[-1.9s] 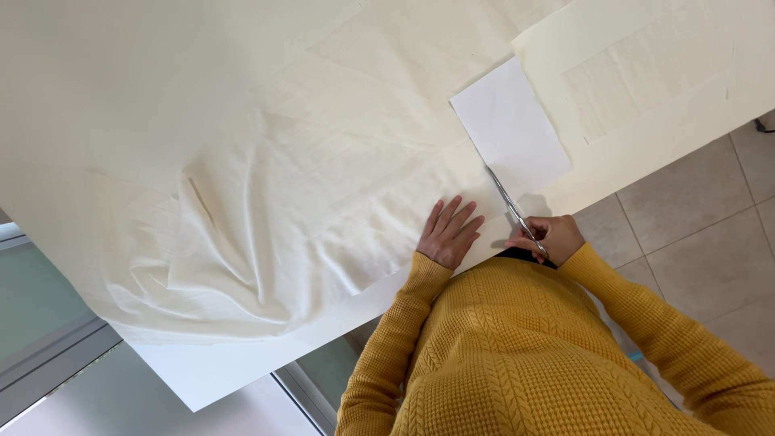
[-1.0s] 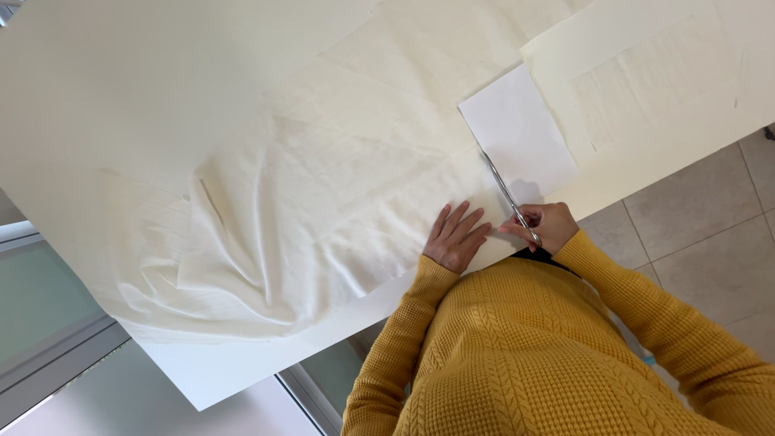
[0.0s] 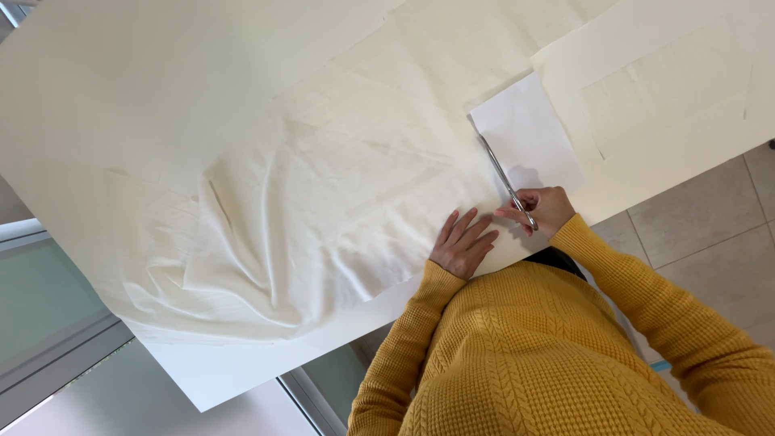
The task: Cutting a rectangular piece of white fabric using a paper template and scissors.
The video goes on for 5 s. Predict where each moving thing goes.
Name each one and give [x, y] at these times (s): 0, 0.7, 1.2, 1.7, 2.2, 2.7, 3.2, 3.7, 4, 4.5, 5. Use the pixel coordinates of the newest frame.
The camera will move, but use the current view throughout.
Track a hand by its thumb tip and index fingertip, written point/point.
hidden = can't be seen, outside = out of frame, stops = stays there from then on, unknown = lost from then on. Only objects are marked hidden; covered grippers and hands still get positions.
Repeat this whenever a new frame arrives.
metal scissors: [509, 185] [505, 173] [501, 166] [619, 152] [616, 89] [601, 45] [596, 42] [578, 51] [563, 57] [545, 67] [544, 66]
left hand: [488, 244]/[493, 232] [491, 248]/[494, 235] [488, 250]/[492, 236] [475, 216]/[481, 192] [546, 168]/[519, 133] [569, 128]/[535, 102] unknown
right hand: [498, 213]/[512, 219] [495, 199]/[505, 204] [492, 192]/[507, 196] [597, 182]/[606, 188] [638, 124]/[658, 106] [637, 65]/[638, 43] [641, 57]/[645, 30] [620, 66]/[625, 41] [603, 71]/[605, 47] [583, 81]/[586, 58] [583, 79]/[587, 56]

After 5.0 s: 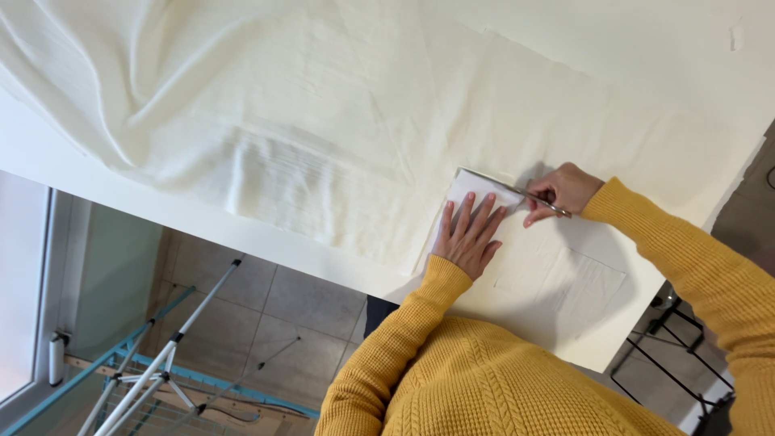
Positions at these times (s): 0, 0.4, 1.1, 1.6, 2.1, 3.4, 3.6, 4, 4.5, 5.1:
metal scissors: [518, 191] [497, 171] [491, 169] [504, 179] [574, 80] [623, 75] [637, 80] [661, 53] [542, 98] [445, 114]
white paper template: [470, 223] [470, 223] [469, 240] [469, 244] [481, 203] [524, 110] [544, 104] [563, 72] [465, 199] [403, 221]
large white fabric sheet: [345, 117] [345, 117] [345, 117] [345, 117] [339, 125] [351, 149] [354, 143] [355, 127] [347, 120] [347, 120]
white fabric rectangle: hidden hidden [474, 241] [483, 248] [469, 276] stops
left hand: [500, 243]/[501, 206] [499, 245]/[499, 208] [477, 238]/[474, 213] [475, 263]/[481, 235] [361, 227]/[355, 216] [342, 154]/[331, 118] [363, 118]/[355, 82] [359, 94]/[346, 56] [391, 242]/[375, 213] [404, 271]/[409, 257]
right hand: [528, 226]/[542, 213] [501, 192]/[504, 173] [500, 192]/[502, 177] [509, 201]/[514, 183] [546, 137]/[568, 123] [579, 98]/[601, 88] [593, 99]/[616, 90] [622, 69]/[650, 56] [517, 140]/[535, 120] [445, 159]/[455, 141]

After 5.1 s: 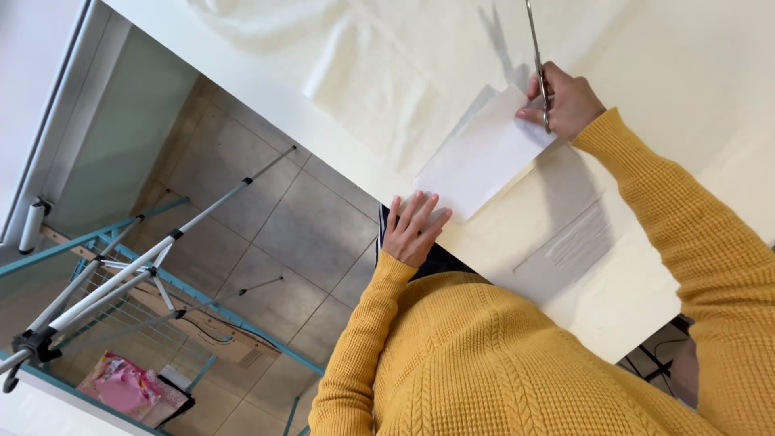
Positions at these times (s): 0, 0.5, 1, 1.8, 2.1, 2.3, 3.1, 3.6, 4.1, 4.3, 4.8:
metal scissors: [539, 63] [535, 63] [529, 60] [513, 64] [504, 68] [506, 75] [586, 186] [579, 179] [568, 168] [567, 166] [559, 156]
white paper template: [481, 155] [478, 153] [478, 152] [474, 155] [468, 160] [472, 173] stops
left hand: [434, 223]/[448, 207] [442, 226]/[452, 209] [441, 229]/[452, 211] [440, 230]/[452, 215] [450, 220]/[479, 202] [480, 174]/[523, 150] [488, 186]/[518, 146] stops
right hand: [519, 114]/[538, 97] [514, 112]/[534, 94] [510, 111]/[531, 91] [514, 110]/[528, 83] [511, 111]/[528, 85] [511, 114]/[531, 89] [589, 220]/[595, 218] [578, 214]/[592, 210] [565, 204]/[581, 199] [565, 201]/[581, 197] [554, 190]/[571, 188]

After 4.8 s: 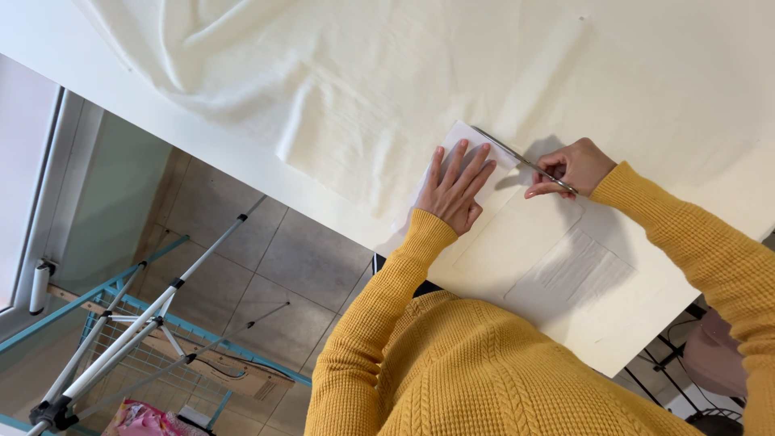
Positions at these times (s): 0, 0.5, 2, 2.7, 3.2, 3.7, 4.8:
metal scissors: [528, 162] [518, 156] [413, 275] [414, 262] [419, 249] [428, 241] [439, 222]
left hand: [470, 200]/[489, 157] [471, 200]/[486, 164] [384, 225]/[414, 213] [383, 230]/[409, 214] [379, 229]/[406, 214] [379, 230]/[406, 217] [378, 232]/[403, 219]
right hand: [527, 196]/[545, 191] [516, 189]/[535, 184] [386, 293]/[391, 294] [384, 274]/[391, 285] [389, 263]/[393, 271] [400, 253]/[399, 260] [412, 231]/[411, 239]

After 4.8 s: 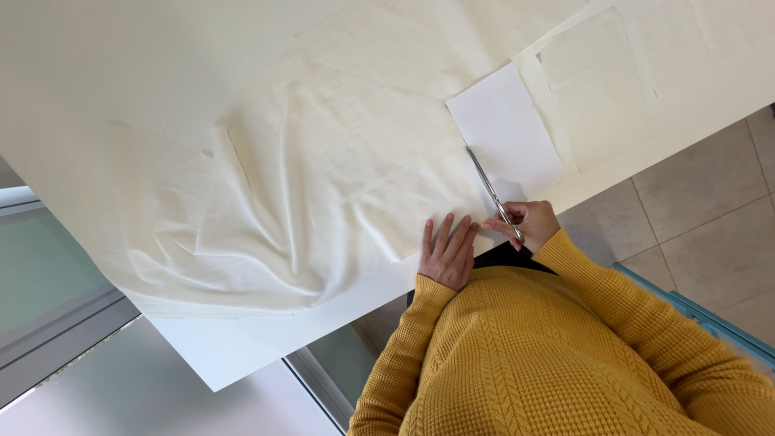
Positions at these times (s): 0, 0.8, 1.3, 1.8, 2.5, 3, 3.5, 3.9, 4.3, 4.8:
metal scissors: [495, 197] [483, 175] [480, 165] [478, 158] [480, 179] [471, 192] [546, 147] [552, 134] [675, 149] [638, 176]
white paper template: [505, 133] [505, 133] [505, 133] [505, 133] [505, 133] [449, 162] [485, 124] [495, 115] [569, 94] [594, 100]
white fabric rectangle: [596, 91] [596, 91] [596, 91] [596, 91] [596, 91] [596, 91] [596, 91] [511, 126] [475, 141] [514, 131]
white fabric rectangle: hidden hidden hidden hidden [464, 151] [437, 175] [467, 139] [479, 127] [464, 150] [514, 135]
left hand: [469, 249]/[472, 224] [470, 249]/[473, 225] [471, 250]/[475, 226] [471, 250]/[476, 228] [424, 143]/[409, 117] [422, 143]/[411, 128] [448, 98]/[439, 78] [450, 91]/[448, 65] [461, 153]/[473, 126] [506, 181]/[519, 147]
right hand: [485, 225]/[494, 228] [474, 203]/[486, 210] [470, 192]/[480, 197] [464, 185]/[481, 194] [486, 206]/[487, 177] [463, 214]/[475, 187] [503, 172]/[531, 171] [531, 154]/[550, 154] [616, 148]/[629, 155] [603, 171]/[627, 171]

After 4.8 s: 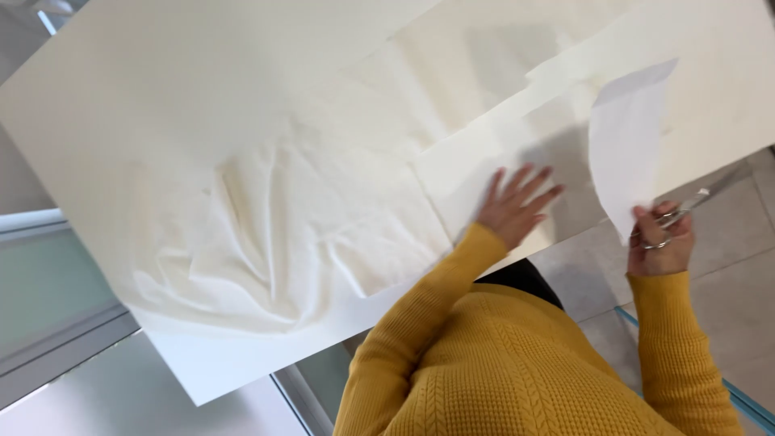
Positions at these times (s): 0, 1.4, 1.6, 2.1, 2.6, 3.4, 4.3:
metal scissors: [672, 218] [551, 29] [546, 17] outside [509, 150] [505, 162] [499, 166]
white paper template: [630, 145] [451, 19] outside outside [419, 112] [439, 131] [451, 135]
large white fabric sheet: [339, 182] [322, 179] [323, 169] [320, 144] [316, 150] stops
white fabric rectangle: [551, 170] [624, 115] stops
white fabric rectangle: [545, 173] [621, 116] stops
left hand: [540, 217]/[554, 184] [229, 185]/[210, 170] [223, 177]/[189, 167] [217, 143]/[183, 132] [368, 182]/[349, 152] [429, 187]/[425, 156] unknown
right hand: [637, 211]/[661, 212] [513, 52]/[529, 48] [516, 39]/[529, 34] [527, 11]/[538, 8] [482, 171]/[493, 168] [483, 190]/[501, 191] [488, 193]/[501, 187]

